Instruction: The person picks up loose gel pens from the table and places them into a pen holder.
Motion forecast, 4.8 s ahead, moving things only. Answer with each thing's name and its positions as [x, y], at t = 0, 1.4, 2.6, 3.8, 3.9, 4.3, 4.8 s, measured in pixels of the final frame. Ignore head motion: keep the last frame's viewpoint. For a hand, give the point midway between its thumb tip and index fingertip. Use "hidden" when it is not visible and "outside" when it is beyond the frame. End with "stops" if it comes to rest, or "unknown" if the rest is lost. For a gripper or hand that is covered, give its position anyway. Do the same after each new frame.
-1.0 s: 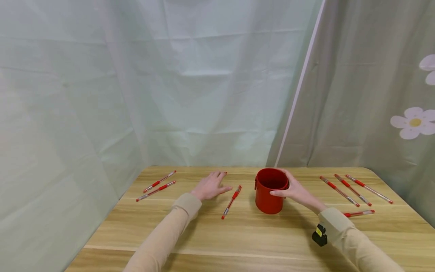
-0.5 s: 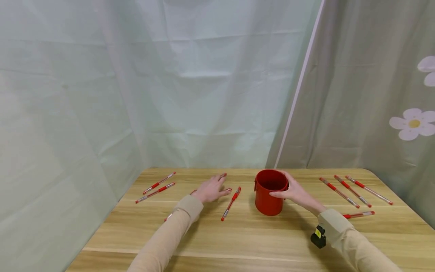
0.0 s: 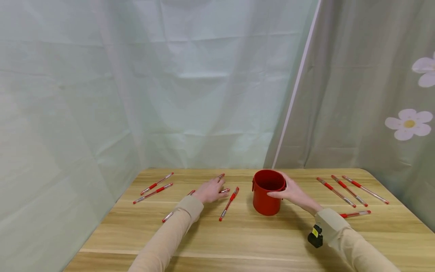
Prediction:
red gel pen: [224, 191] [226, 192] hidden [225, 165] [225, 166] [225, 161] [228, 160]
left hand: [220, 189] [219, 193] [215, 184] [218, 168] [218, 167] [220, 162] [225, 155]

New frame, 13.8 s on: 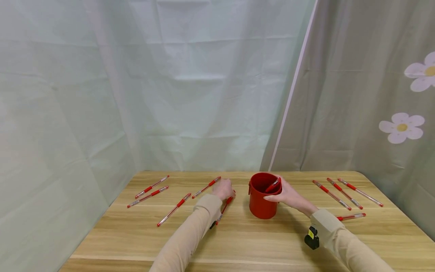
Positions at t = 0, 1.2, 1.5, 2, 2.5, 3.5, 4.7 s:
red gel pen: [226, 206] [228, 199] [226, 195] [224, 192] [223, 188] [221, 179] [226, 172]
left hand: [226, 195] [223, 192] [220, 190] [222, 187] [223, 182] [221, 169] [226, 158]

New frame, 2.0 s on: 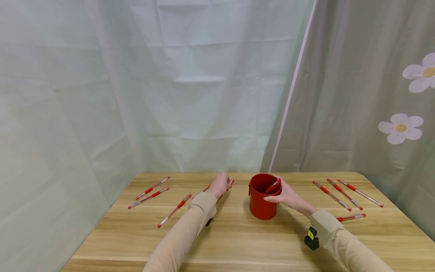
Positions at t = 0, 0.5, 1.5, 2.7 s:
red gel pen: [224, 193] [223, 188] [220, 180] [225, 172]
left hand: [223, 188] [223, 183] [221, 170] [226, 159]

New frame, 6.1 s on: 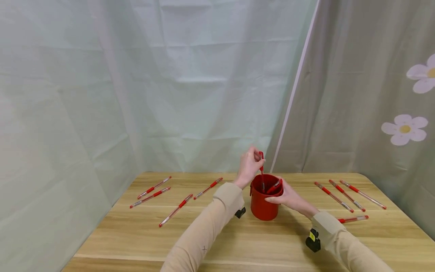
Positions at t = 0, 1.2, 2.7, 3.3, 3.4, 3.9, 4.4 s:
red gel pen: [262, 173] [263, 175] [263, 181] stops
left hand: [256, 159] [259, 169] [259, 171] [258, 171] [257, 171] [255, 167] [247, 165]

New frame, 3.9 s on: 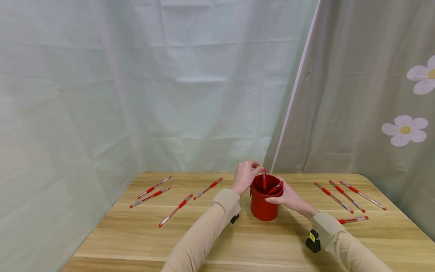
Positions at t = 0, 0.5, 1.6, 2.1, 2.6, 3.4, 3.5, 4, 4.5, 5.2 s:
left hand: [255, 167] [247, 165] [222, 171] [215, 178] [212, 179] [209, 183] stops

